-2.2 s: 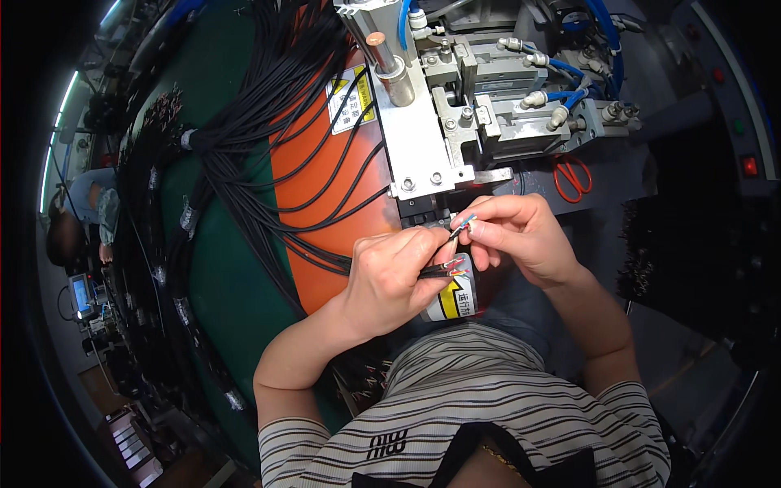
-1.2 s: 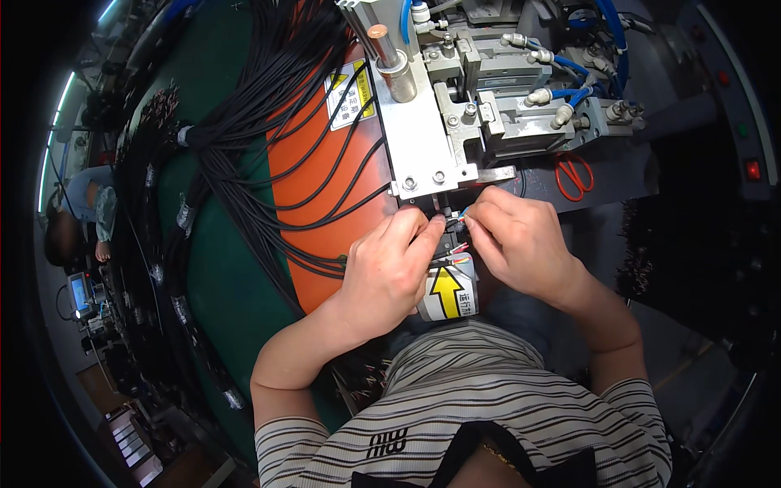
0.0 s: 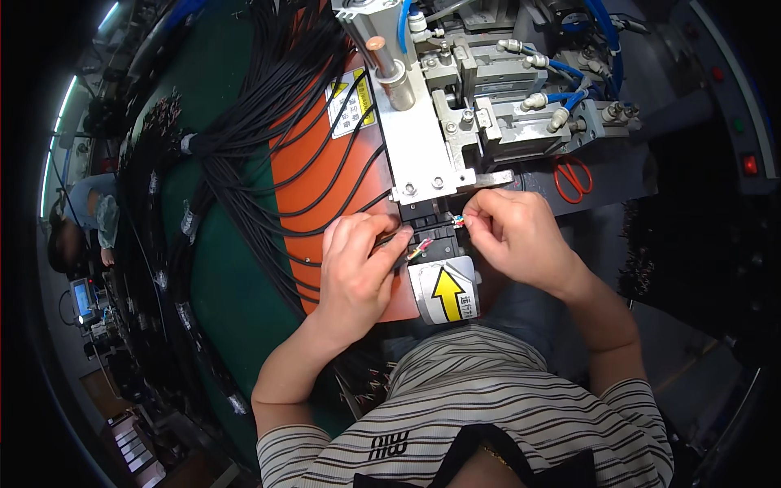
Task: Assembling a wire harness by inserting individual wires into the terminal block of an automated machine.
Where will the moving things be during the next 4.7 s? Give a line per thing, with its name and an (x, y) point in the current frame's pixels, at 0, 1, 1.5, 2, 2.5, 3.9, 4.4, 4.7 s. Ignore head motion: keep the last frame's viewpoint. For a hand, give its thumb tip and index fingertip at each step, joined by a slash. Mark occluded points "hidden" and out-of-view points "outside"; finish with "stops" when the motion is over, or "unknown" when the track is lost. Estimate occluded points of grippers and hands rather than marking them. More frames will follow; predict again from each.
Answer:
black cable with colored wire ends: (307, 233) (338, 240) stops
black cable with colored wire ends: (307, 262) (323, 247) (322, 245) (322, 248) (321, 235) (322, 259) stops
black cable with colored wire ends: (306, 287) (321, 271) (320, 270) (320, 271) (310, 267) (319, 276) stops
left hand: (392, 257)/(408, 228) (440, 267)/(457, 236) (445, 259)/(441, 245) (446, 258)/(440, 243) (439, 253)/(443, 268) (426, 254)/(451, 222) (437, 263)/(456, 222) (436, 259)/(458, 219)
right hand: (471, 215)/(477, 213) (468, 234)/(462, 224) (460, 253)/(452, 213) (471, 227)/(450, 224) (469, 237)/(450, 232) (470, 227)/(475, 225) (473, 227)/(474, 221) (470, 218)/(472, 214)

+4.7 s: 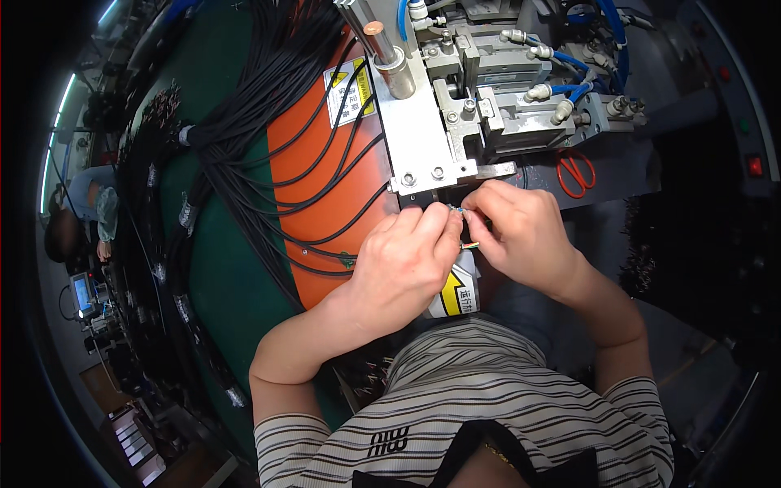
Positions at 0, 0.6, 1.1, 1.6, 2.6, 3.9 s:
black cable with colored wire ends: (320, 253) (332, 229) stops
black cable with colored wire ends: (320, 271) (307, 280) (319, 247) (320, 255) (316, 250) (322, 262)
left hand: (436, 253)/(459, 212) (403, 247)/(419, 217) (428, 257)/(437, 247) (445, 247)/(440, 247) (448, 251)/(440, 273) (434, 260)/(458, 214)
right hand: (471, 212)/(473, 208) (451, 246)/(440, 215) (473, 235)/(456, 223) (458, 242)/(448, 210) (464, 244)/(460, 235) (472, 220)/(481, 220)

